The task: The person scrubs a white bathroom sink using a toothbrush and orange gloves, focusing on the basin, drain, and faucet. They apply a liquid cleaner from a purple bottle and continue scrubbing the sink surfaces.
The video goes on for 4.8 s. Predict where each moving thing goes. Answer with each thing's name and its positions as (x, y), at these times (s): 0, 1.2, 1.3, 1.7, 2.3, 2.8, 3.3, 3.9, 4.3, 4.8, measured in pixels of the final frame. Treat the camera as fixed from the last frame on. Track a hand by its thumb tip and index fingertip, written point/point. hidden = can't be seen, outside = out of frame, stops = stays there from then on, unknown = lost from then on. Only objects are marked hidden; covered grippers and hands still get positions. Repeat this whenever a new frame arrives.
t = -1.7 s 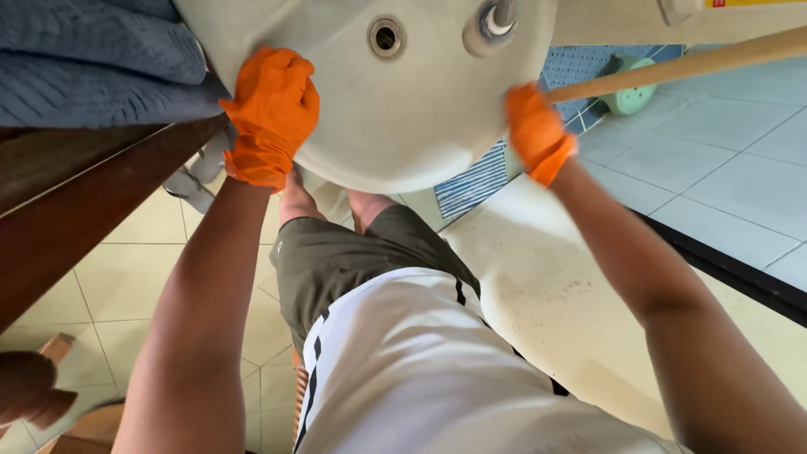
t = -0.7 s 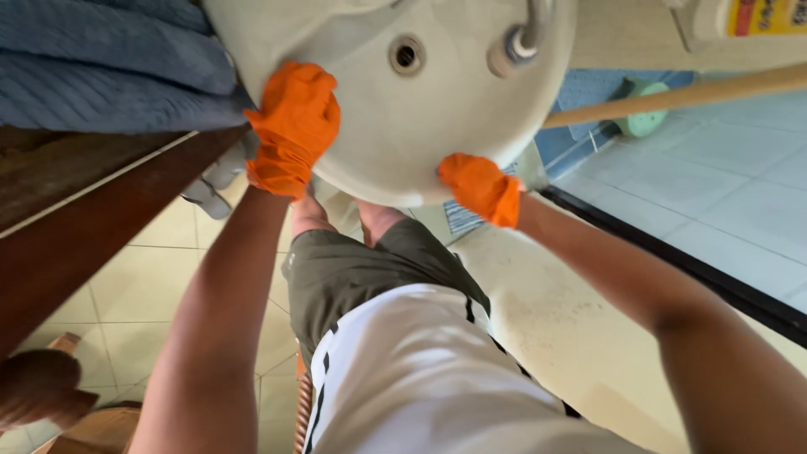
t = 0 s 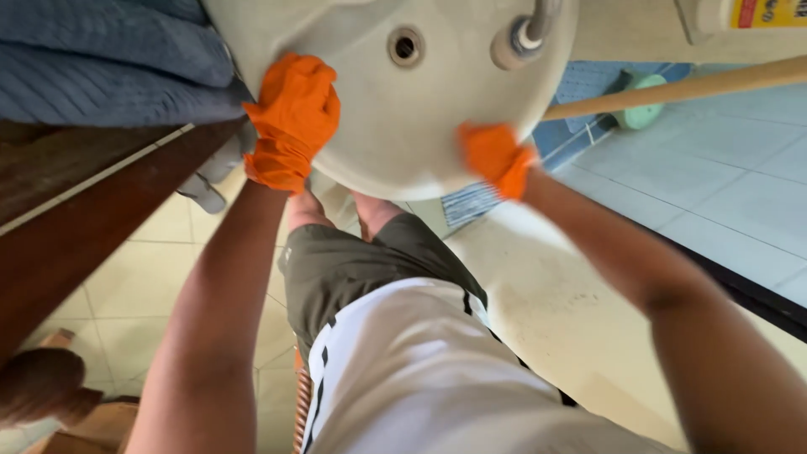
blue toothbrush: hidden (434, 151) (424, 160) (385, 157) hidden hidden hidden (327, 52) (331, 42) (352, 19)
left hand: (326, 88)/(328, 75) (317, 89)/(323, 82) (323, 89)/(327, 81) (324, 79)/(330, 66) (320, 70)/(323, 57) (332, 68)/(334, 54) (332, 61)/(325, 33) (335, 42)/(330, 16) (344, 35)/(339, 14) (340, 38)/(338, 20)
right hand: (478, 140)/(477, 148) (449, 151)/(448, 139) (435, 162)/(438, 155) (392, 163)/(392, 159) (427, 148)/(426, 136) (428, 126)/(426, 111) (340, 42)/(342, 57) (340, 41)/(346, 44) (343, 31)/(343, 38) (356, 42)/(357, 35)

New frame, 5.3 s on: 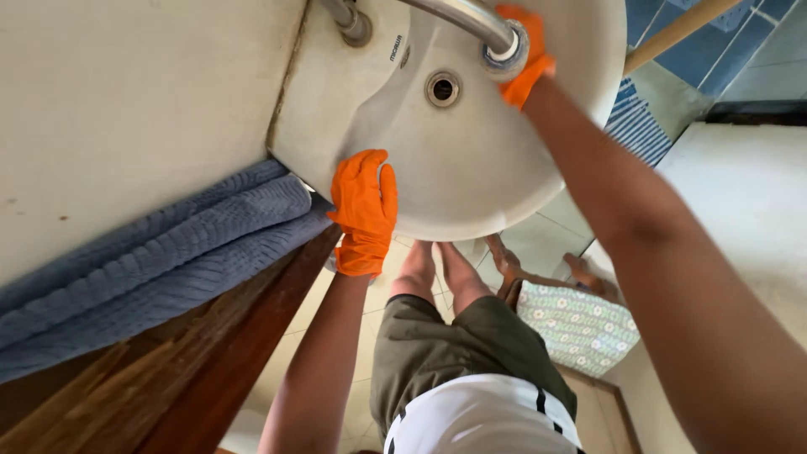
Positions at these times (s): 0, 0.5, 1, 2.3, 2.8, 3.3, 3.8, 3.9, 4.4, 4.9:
left hand: (388, 168)/(384, 154) (386, 164)/(385, 154) (390, 172)/(389, 162) (397, 164)/(387, 150) (402, 178)/(395, 165) (398, 174)/(393, 165) (399, 175)/(397, 167) (398, 176)/(397, 167) (416, 181)/(409, 171) (430, 185)/(416, 174)
right hand: (548, 50)/(533, 73) (481, 55)/(487, 62) (502, 20)/(498, 34) (487, 49)/(495, 45) (511, 37)/(516, 43) outside outside outside outside outside

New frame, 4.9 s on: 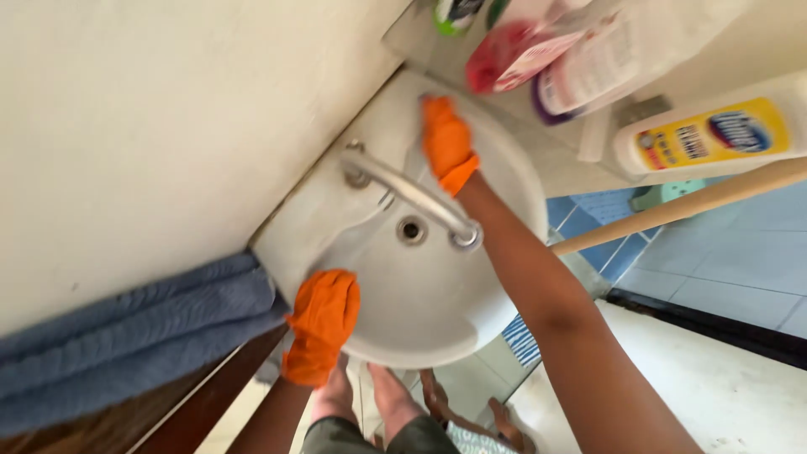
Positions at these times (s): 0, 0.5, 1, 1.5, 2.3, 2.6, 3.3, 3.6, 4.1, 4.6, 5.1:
blue toothbrush: (426, 101) (406, 123) (417, 115) (412, 116) (384, 160) (375, 174) (378, 174) (381, 190) (382, 166) stops
left hand: (363, 281)/(353, 268) (356, 279)/(348, 264) (342, 261)/(340, 251) (344, 250)/(341, 242) (354, 255)/(348, 242) (351, 260)/(342, 251) (347, 263)/(341, 250) (342, 262)/(334, 249) (342, 251)/(345, 242) (342, 267)/(346, 252) (338, 273)/(346, 255)
right hand: (437, 104)/(441, 91) (418, 132)/(418, 115) (433, 147)/(421, 125) (446, 170)/(424, 147) (395, 177)/(390, 153) (383, 199)/(375, 169) (383, 197)/(384, 182) (376, 192)/(377, 195) (375, 170)/(377, 171) (383, 173)/(375, 173) (392, 172)/(384, 173)

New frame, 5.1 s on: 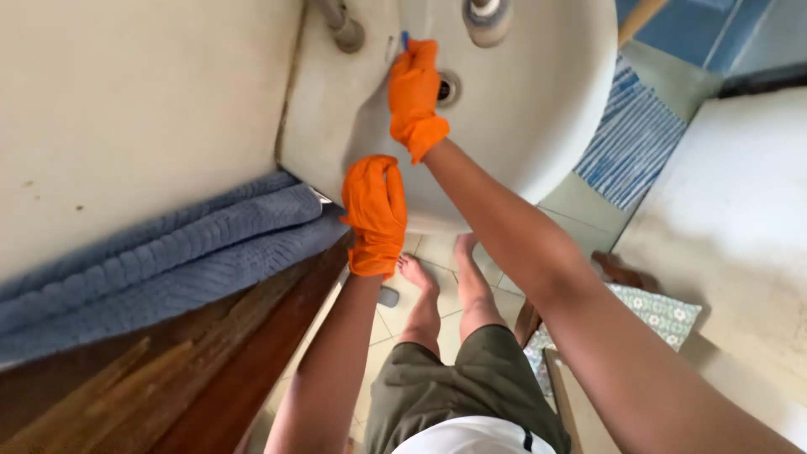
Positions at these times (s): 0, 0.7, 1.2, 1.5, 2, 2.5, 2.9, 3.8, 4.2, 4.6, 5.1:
blue toothbrush: (406, 44) (399, 54) (400, 52) (399, 48) (406, 57) (406, 66) (404, 52) (399, 60) (401, 63) (397, 53) (396, 48)
left hand: (389, 193)/(391, 171) (384, 170)/(385, 162) (385, 167)/(384, 155) (387, 169)/(382, 156) (390, 166)/(383, 155) (382, 164)/(378, 153) (379, 160)/(377, 148) (384, 159)/(376, 146) (385, 159)/(376, 146) stops
right hand: (422, 53)/(412, 59) (405, 63)/(404, 63) (404, 55)/(405, 51) (403, 54)/(403, 46) (402, 70)/(405, 69) (406, 74)/(409, 76) (404, 59)/(403, 58) (397, 69)/(407, 83) (397, 74)/(406, 86) (395, 60)/(402, 74) (394, 59)/(403, 75)

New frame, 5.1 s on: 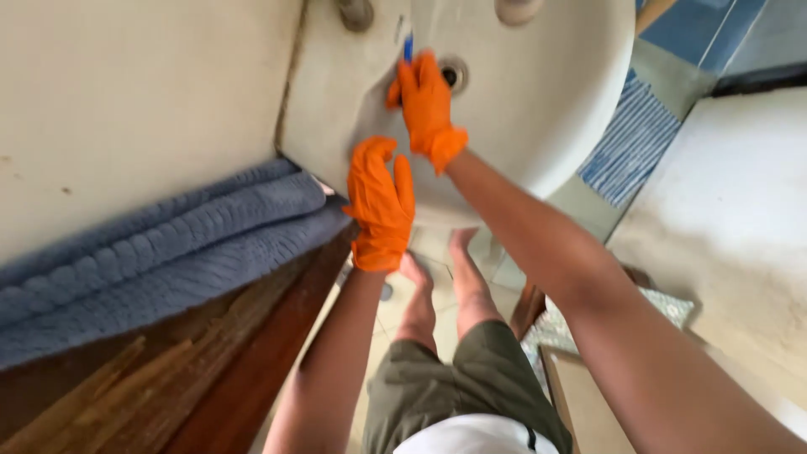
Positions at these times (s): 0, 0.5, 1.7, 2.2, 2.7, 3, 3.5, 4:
blue toothbrush: (409, 53) (416, 50) (414, 39) (411, 53) (418, 35) (415, 39) (406, 65) (411, 64)
right hand: (405, 64)/(415, 81) (408, 61)/(414, 79) (411, 48)/(412, 64) (408, 59)/(407, 75) (412, 44)/(415, 60) (412, 47)/(415, 62) (402, 75)/(408, 93) (406, 78)/(404, 84)

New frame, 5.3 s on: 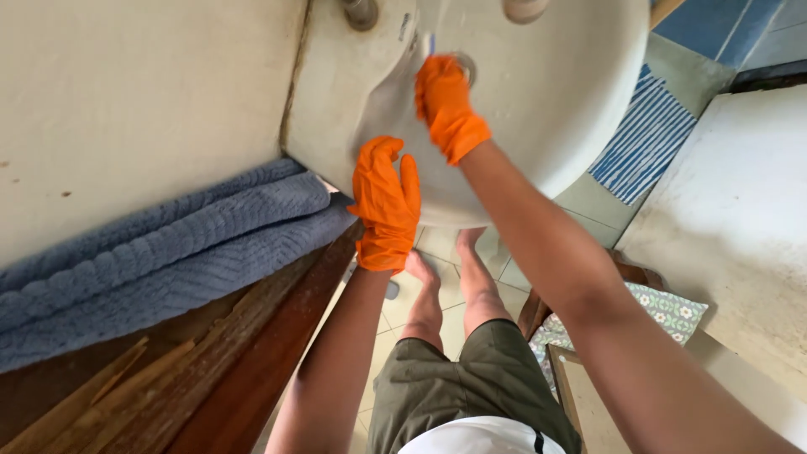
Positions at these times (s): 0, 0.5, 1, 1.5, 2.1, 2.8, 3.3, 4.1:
blue toothbrush: (431, 49) (434, 32) (423, 47) (424, 44) (433, 28) (436, 43) stops
right hand: (440, 59)/(427, 74) (433, 47)/(426, 56) (421, 63)/(415, 72) (419, 62)/(416, 73) (428, 48)/(424, 58) (429, 53)/(429, 65) (434, 58)/(442, 75) (440, 54)/(450, 70)

